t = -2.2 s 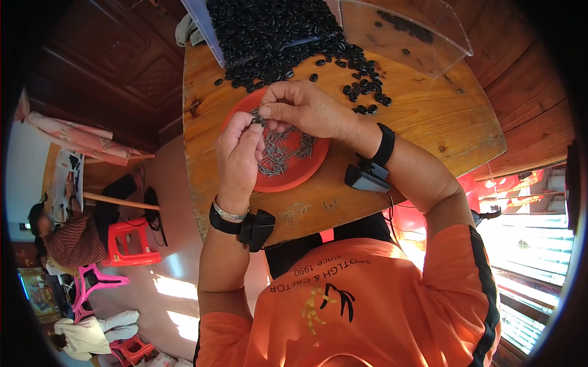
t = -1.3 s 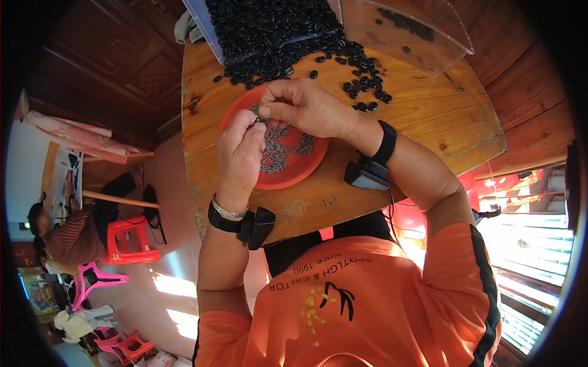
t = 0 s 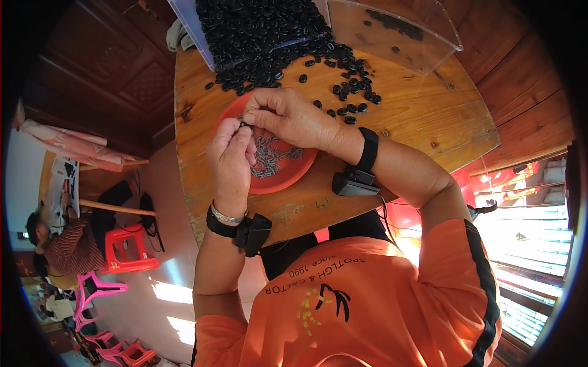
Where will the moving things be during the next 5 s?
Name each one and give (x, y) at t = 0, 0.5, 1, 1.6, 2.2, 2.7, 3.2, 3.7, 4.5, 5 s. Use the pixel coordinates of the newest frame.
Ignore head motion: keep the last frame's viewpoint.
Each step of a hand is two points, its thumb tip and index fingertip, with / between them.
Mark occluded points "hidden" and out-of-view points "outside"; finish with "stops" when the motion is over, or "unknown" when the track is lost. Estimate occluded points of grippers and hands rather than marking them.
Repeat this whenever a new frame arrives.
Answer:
black oval plastic shell: hidden hidden hidden hidden (300, 80) (264, 107) (252, 110) (250, 113) (245, 119) (244, 116)
right hand: (247, 118)/(254, 123) (331, 87)/(340, 81) (338, 90)/(339, 81) (336, 87)/(335, 80) (305, 82)/(299, 76) (272, 104)/(261, 99) (263, 110)/(251, 104) (260, 115)/(249, 108) (253, 132)/(244, 114) (252, 131)/(236, 110)

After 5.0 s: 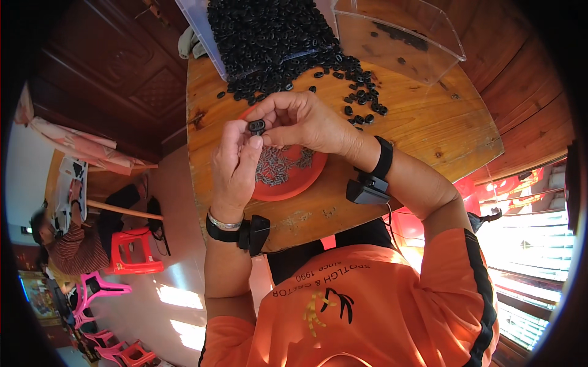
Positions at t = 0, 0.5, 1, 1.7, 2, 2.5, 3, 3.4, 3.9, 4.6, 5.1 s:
small black plastic insert: (256, 132) (253, 133) (254, 137) (253, 133) (255, 135) (262, 135) outside hidden hidden hidden hidden
black oval plastic shell: (256, 126) (253, 127) (255, 133) (253, 131) (256, 133) (263, 134) outside hidden hidden hidden hidden
small black plastic insert: hidden hidden hidden hidden hidden hidden hidden hidden hidden (266, 129) (251, 124)
left hand: (255, 135)/(255, 130) (251, 138)/(243, 127) (252, 143)/(248, 132) (247, 139)/(251, 131) (244, 134)/(253, 137) (253, 132)/(261, 138) (248, 129)/(257, 133) (257, 129)/(264, 136) (260, 126)/(264, 132) (258, 127)/(272, 135) (248, 126)/(254, 132)
right hand: (264, 140)/(248, 120) (263, 139)/(245, 122) (264, 140)/(247, 127) (262, 138)/(247, 126) (264, 142)/(251, 123) (268, 144)/(258, 130) outside (352, 76)/(348, 71) (352, 95)/(350, 90) (274, 132)/(267, 124) (267, 134)/(257, 120)

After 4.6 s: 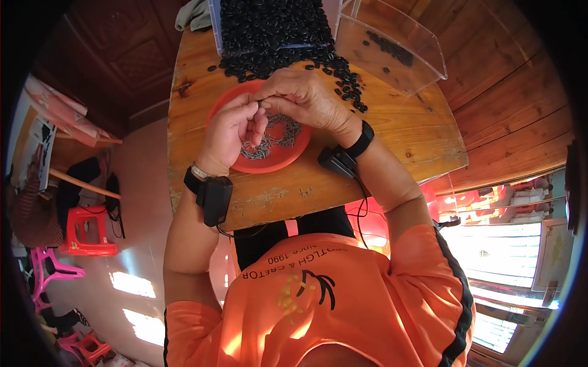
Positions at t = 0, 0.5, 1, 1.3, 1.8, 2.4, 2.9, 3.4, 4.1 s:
small black plastic insert: (259, 103) (243, 97) (233, 96) (236, 97) (239, 100) (243, 101) (251, 105) stops
small metal spring: hidden hidden hidden hidden (256, 115) (258, 100) (257, 96) (254, 107) (256, 104)
left hand: (251, 100)/(262, 110) (241, 98)/(244, 105) (230, 96)/(234, 104) (232, 98)/(235, 106) (238, 102)/(241, 109) (241, 102)/(244, 109) (252, 108)/(252, 113) (245, 105)/(248, 110) (249, 107)/(254, 112)
right hand: (266, 107)/(261, 98) (258, 109)/(251, 94) (264, 127)/(258, 122) (256, 142)/(251, 135) (260, 117)/(256, 115) (263, 104)/(259, 95) (264, 99)/(260, 94) (259, 113)/(251, 103) (261, 106)/(254, 102)

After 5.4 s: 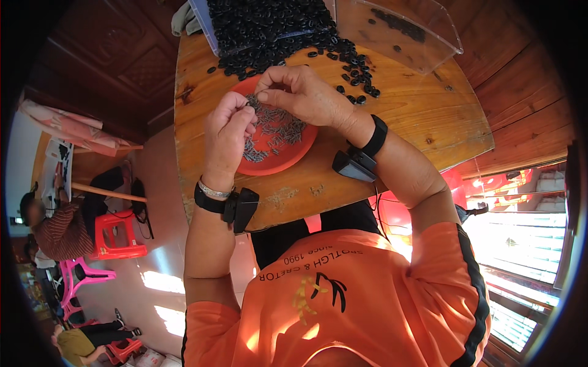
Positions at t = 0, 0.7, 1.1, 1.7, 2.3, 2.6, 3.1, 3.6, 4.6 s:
black oval plastic shell: hidden hidden hidden hidden hidden (322, 85) (298, 67) (257, 95) (248, 102)
left hand: (249, 108)/(251, 112) (251, 109)/(252, 114) (250, 109)/(255, 112) (242, 108)/(248, 110) (241, 107)/(246, 110) (244, 108)/(248, 111) (247, 110)/(254, 115) (232, 107)/(246, 108) (227, 105)/(237, 106)
right hand: (262, 99)/(263, 99) (261, 102)/(263, 102) (256, 101)/(258, 104) (284, 74)/(290, 70) (336, 93)/(341, 87) (330, 95)/(331, 85) (300, 79)/(294, 71) (264, 98)/(251, 84) (255, 101)/(250, 97)

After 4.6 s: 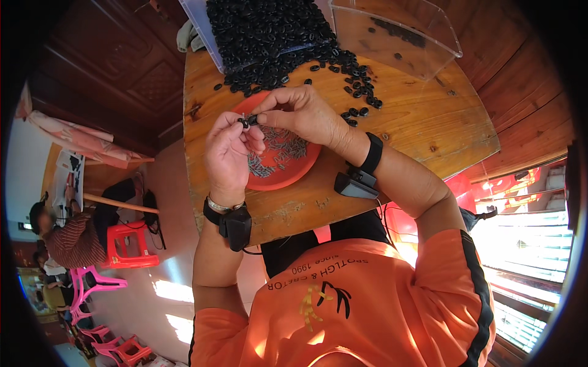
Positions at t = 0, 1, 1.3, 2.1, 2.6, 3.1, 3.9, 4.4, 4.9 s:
small black plastic insert: (243, 123) (254, 124) (254, 125) (253, 121) (252, 125) (251, 125) (254, 126) stops
left hand: (233, 123)/(242, 124) (253, 127)/(257, 132) (250, 127)/(255, 132) (248, 123)/(252, 130) (250, 129)/(247, 121) (243, 125)/(251, 131) (244, 121)/(254, 132) (244, 123)/(252, 137) (242, 124)/(252, 136)
right hand: (259, 119)/(254, 115) (266, 111)/(258, 107) (263, 117)/(256, 112) (259, 129)/(249, 113) (263, 133)/(245, 114) (257, 133)/(243, 119) (258, 139)/(248, 118) (260, 138)/(250, 122) (259, 133)/(250, 123)

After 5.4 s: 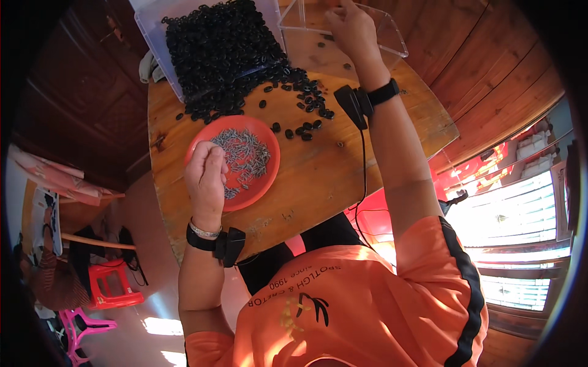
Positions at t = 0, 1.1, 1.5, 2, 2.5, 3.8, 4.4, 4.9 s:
small black plastic insert: hidden hidden hidden (273, 103) (212, 139) (208, 144) (215, 145) (215, 144)
left hand: (215, 149)/(223, 157) (216, 145)/(221, 155) (216, 144)/(221, 153) (216, 145)/(222, 152) (215, 143)/(220, 149) (203, 145)/(210, 151) (214, 148)/(219, 153) (215, 148)/(220, 151)
right hand: (327, 14)/(332, 1) (300, 97)/(302, 97) (300, 91)/(302, 93) (280, 102)/(278, 102) (218, 141)/(210, 139) (225, 142)/(224, 141) stops

